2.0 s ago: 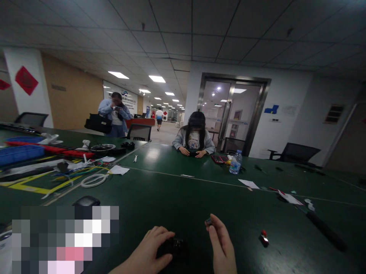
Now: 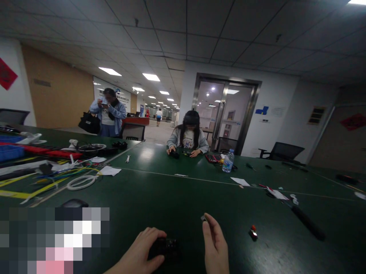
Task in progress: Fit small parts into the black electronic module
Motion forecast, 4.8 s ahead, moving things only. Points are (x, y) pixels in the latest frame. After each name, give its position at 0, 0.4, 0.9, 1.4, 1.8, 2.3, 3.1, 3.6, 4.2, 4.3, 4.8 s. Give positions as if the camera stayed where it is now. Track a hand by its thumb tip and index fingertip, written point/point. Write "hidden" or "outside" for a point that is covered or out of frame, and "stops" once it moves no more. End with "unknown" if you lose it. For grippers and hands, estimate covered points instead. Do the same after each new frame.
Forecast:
small gray metal connector part: (204, 218) (196, 220) (175, 240) (170, 251) stops
left hand: (158, 260)/(168, 240) (157, 261)/(168, 240) (157, 261)/(168, 241) (159, 261)/(169, 241) (159, 261)/(170, 240) (159, 260)/(170, 237) (161, 254)/(171, 250) (159, 255)/(166, 238) stops
right hand: (206, 220)/(205, 215) (197, 224)/(197, 217) (180, 246)/(176, 235) (175, 257)/(167, 249) (175, 261)/(167, 252) (177, 266)/(168, 245) (177, 260)/(170, 247) (176, 259)/(169, 249) stops

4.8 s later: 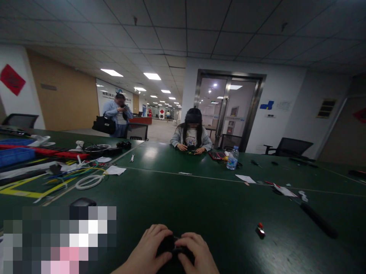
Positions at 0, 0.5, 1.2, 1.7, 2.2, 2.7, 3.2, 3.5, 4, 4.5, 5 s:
right hand: (183, 258)/(174, 246) (184, 260)/(174, 248) (181, 260)/(176, 248) (184, 261)/(178, 239) stops

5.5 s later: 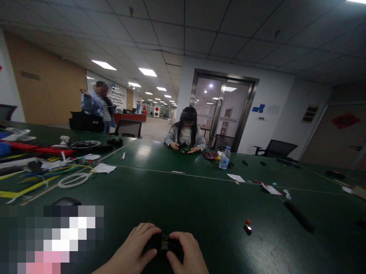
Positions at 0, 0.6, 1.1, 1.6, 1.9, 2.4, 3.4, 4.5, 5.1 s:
small gray metal connector part: (165, 244) (164, 245) (165, 245) (164, 245) (164, 246) (166, 246) (200, 218) (199, 218) (178, 231)
right hand: (174, 257)/(169, 238) (173, 257)/(168, 238) (173, 257)/(168, 239) (173, 257)/(169, 238) (170, 259)/(164, 241) (170, 255)/(164, 245) (204, 221)/(201, 212) (201, 220)/(201, 213) (180, 237)/(178, 226)

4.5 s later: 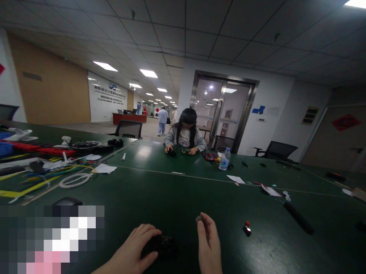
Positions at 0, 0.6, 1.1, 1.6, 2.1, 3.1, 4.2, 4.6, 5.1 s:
small gray metal connector part: (199, 218) (178, 232) (167, 246) stops
right hand: (201, 220)/(200, 214) (180, 237)/(178, 227) (170, 256)/(164, 242) (170, 257)/(162, 244) (169, 261)/(162, 245) (168, 263)/(162, 245) (167, 263)/(162, 245) (169, 263)/(164, 240) (174, 263)/(168, 235)

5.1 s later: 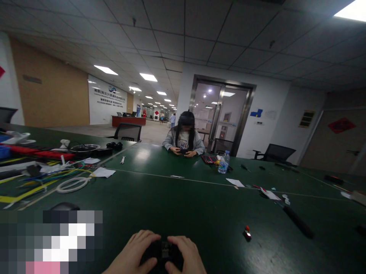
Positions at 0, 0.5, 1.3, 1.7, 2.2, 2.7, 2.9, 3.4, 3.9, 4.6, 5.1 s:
small gray metal connector part: (165, 253) (165, 253) (164, 253) (164, 253) (164, 252) (164, 253) (165, 254) (170, 246) (183, 235) (200, 233) (206, 233)
right hand: (173, 270)/(166, 240) (173, 270)/(167, 241) (174, 268)/(168, 239) (173, 267)/(168, 238) (173, 266)/(167, 244) (169, 266)/(164, 248) (169, 266)/(163, 252) (172, 252)/(169, 243) (183, 241)/(183, 230) (202, 236)/(200, 229) (210, 239)/(208, 230)

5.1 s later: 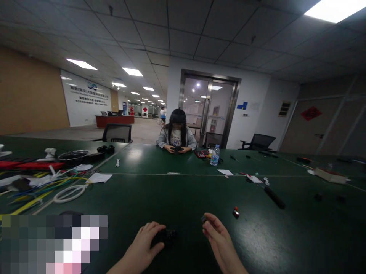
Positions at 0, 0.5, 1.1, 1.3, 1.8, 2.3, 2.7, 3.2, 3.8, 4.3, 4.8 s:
small gray metal connector part: (204, 218) (204, 220) (202, 211) (199, 213) (195, 218) (175, 229) (171, 237) (171, 239) (170, 236) stops
left hand: (161, 245)/(167, 230) (160, 246)/(166, 230) (161, 247)/(166, 232) (160, 246)/(166, 231) (160, 248)/(167, 230) (161, 247)/(167, 230) (161, 246)/(168, 230) (161, 247)/(168, 231) (162, 241)/(167, 229) (162, 249)/(164, 223) (166, 244)/(166, 221)
right hand: (207, 222)/(205, 216) (207, 220)/(205, 216) (204, 213)/(203, 209) (202, 213)/(200, 211) (198, 219)/(196, 216) (177, 231)/(175, 226) (173, 243)/(169, 236) (175, 247)/(169, 237) (175, 247)/(172, 228) stops

